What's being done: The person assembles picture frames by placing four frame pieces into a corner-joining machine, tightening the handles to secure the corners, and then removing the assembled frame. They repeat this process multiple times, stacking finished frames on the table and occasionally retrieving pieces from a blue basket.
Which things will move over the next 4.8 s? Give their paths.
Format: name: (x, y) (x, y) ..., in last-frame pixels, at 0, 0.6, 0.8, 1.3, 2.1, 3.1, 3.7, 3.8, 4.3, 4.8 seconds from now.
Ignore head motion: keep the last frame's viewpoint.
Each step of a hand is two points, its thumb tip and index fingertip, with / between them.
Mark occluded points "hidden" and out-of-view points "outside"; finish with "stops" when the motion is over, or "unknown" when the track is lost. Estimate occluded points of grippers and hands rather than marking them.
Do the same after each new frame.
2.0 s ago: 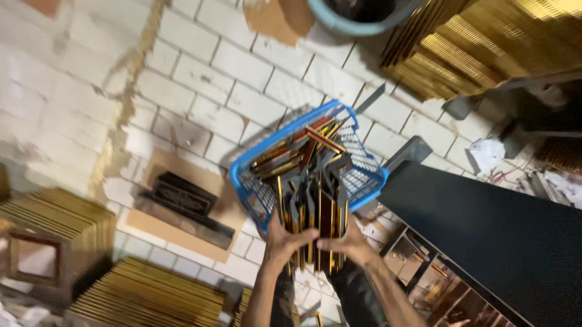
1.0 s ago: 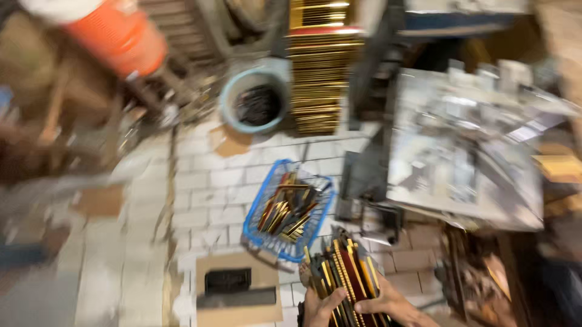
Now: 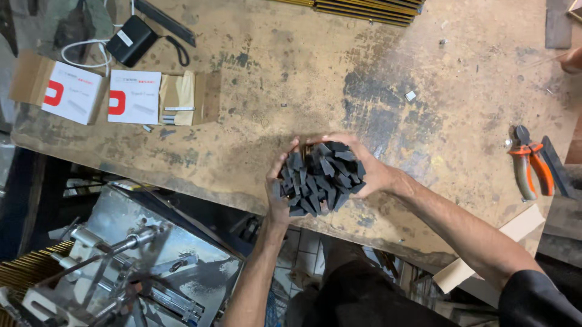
large bundle of red and gold frame pieces: (320, 177) (336, 149) (354, 164) (344, 149) stops
small bundle of red and gold frame pieces: hidden hidden hidden hidden hidden outside (227, 325) (227, 325) outside outside
left hand: (293, 173)/(284, 141) (332, 137)/(321, 127) (359, 151)/(320, 136) (309, 195)/(290, 181) outside (224, 324)/outside (236, 316)/(220, 326) (236, 315)/(221, 321) outside outside
right hand: (342, 200)/(326, 140) (338, 147)/(342, 132) (354, 165)/(372, 149) (359, 158)/(379, 119) outside outside outside outside outside outside

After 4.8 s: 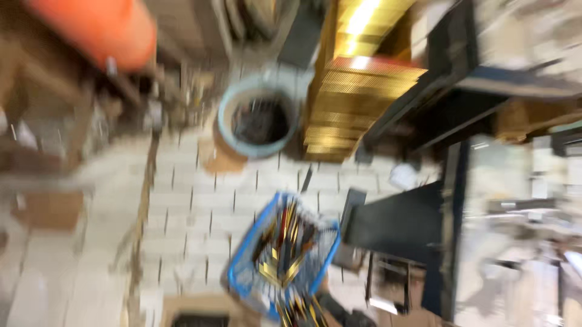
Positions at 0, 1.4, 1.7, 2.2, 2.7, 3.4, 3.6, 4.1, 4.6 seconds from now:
small bundle of red and gold frame pieces: (302, 311) outside outside outside outside outside outside outside outside
red and gold frame piece: hidden outside outside outside outside outside outside outside (486, 257)
red and gold frame piece: hidden hidden hidden hidden hidden hidden hidden outside (550, 317)
left hand: (335, 282)/(306, 267) outside outside outside outside outside outside outside (474, 278)/(474, 265)
right hand: (303, 319)/(312, 280) outside outside outside outside outside outside outside outside

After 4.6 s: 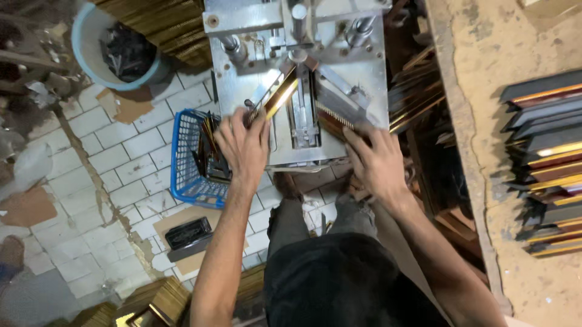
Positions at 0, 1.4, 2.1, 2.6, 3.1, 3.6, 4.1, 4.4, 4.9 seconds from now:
red and gold frame piece: (276, 96) (279, 97) (286, 109) (269, 150) (269, 150) (269, 150) (269, 150) (269, 150) hidden
red and gold frame piece: (340, 124) (325, 94) (317, 107) (316, 116) (316, 116) (316, 116) (316, 116) (316, 116) (322, 168)
red and gold frame piece: hidden hidden hidden hidden (291, 135) (278, 112) (281, 96) (282, 93) (297, 121)
red and gold frame piece: hidden hidden hidden (548, 214) (374, 166) (313, 148) (321, 88) (319, 90) hidden
left hand: (268, 121)/(263, 109) (282, 114)/(276, 97) (273, 127)/(268, 119) (522, 154)/(515, 136) (306, 156)/(287, 138) (269, 132)/(263, 120) (283, 109)/(277, 95) (283, 107)/(277, 95) (299, 165)/(309, 156)
right hand: (354, 156)/(351, 136) (323, 100)/(325, 87) (481, 172)/(489, 160) outside (402, 187)/(400, 170) (337, 168)/(331, 150) (323, 99)/(322, 81) (323, 100)/(325, 85) (348, 140)/(321, 118)

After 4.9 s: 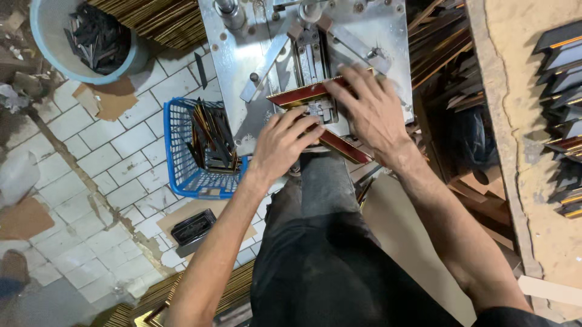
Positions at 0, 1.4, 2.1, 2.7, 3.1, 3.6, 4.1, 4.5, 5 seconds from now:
red and gold picture frame: hidden (335, 153) (315, 109) (326, 152) outside outside stops
red and gold frame piece: hidden hidden hidden hidden hidden outside (365, 134) (283, 66) (289, 61)
red and gold frame piece: hidden hidden hidden hidden hidden hidden hidden (339, 89) (340, 56)
left hand: (312, 143)/(323, 131) (278, 122)/(261, 102) (290, 81)/(282, 71) (296, 152)/(284, 148) (512, 159)/(517, 136) (529, 120)/(530, 109) (335, 149)/(331, 131) (278, 98)/(270, 83) (288, 92)/(281, 72)
right hand: (366, 109)/(335, 87) (353, 111)/(363, 105) (337, 76)/(341, 59) (365, 176)/(368, 170) outside outside unknown

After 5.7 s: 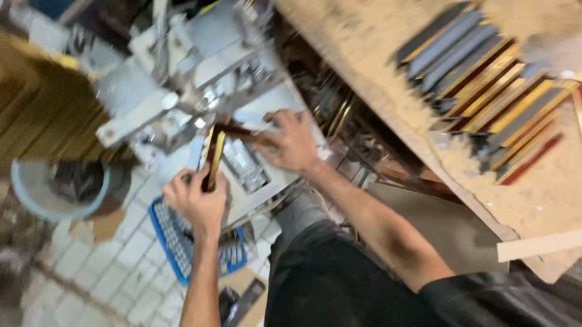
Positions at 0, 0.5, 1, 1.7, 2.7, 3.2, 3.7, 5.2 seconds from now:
red and gold frame piece: (214, 159) (228, 166) (231, 159) (231, 159) (231, 159) hidden hidden hidden
red and gold frame piece: (247, 135) (263, 139) (263, 155) (263, 155) (263, 155) (280, 184) hidden hidden
red and gold frame piece: hidden hidden (470, 85) (205, 167) (213, 144) (225, 164) hidden hidden
red and gold frame piece: hidden hidden (494, 123) (248, 131) (247, 123) (262, 137) hidden hidden
left hand: (219, 171)/(207, 164) (248, 161)/(240, 156) (441, 96)/(441, 86) (207, 211)/(197, 200) (225, 158)/(214, 150) (271, 179)/(261, 160) (222, 165)/(211, 161) (222, 153)/(208, 146)
right hand: (247, 146)/(252, 134) (479, 108)/(461, 85) (522, 116)/(518, 109) (280, 141)/(260, 126) (256, 134)/(254, 123) (263, 146)/(265, 138) (272, 133)/(268, 122) (260, 136)/(253, 122)

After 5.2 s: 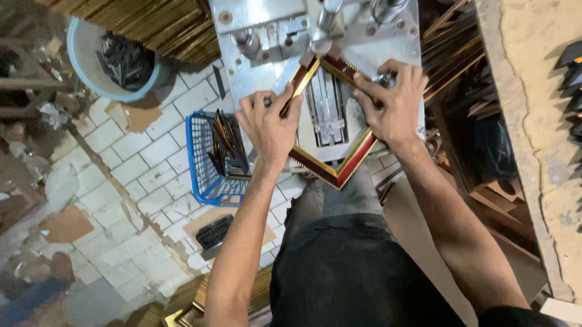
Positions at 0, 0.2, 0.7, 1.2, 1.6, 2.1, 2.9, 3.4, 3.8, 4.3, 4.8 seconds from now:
red and gold picture frame: (329, 120) (334, 118) (335, 177) outside outside stops
red and gold frame piece: hidden hidden outside outside (573, 116) (325, 134) (300, 79) (302, 79) (295, 89) (305, 101) (305, 101)
red and gold frame piece: hidden hidden hidden hidden hidden (561, 139) (344, 71) (343, 70) (348, 79) (354, 90) (354, 90)
left hand: (302, 95)/(290, 82) (304, 91)/(292, 80) (298, 158)/(285, 160) (563, 175)/outside (511, 139)/(510, 128) (308, 152)/(303, 135) (299, 102)/(291, 86) (299, 95)/(290, 84) (278, 92)/(266, 81) (551, 147)/(562, 123) (577, 113)/(560, 111)
right hand: (351, 92)/(353, 73) (347, 84)/(351, 64) (375, 180)/(379, 172) outside outside (573, 159)/outside (346, 83)/(351, 70) (340, 80)/(349, 62) (380, 96)/(380, 74) outside outside

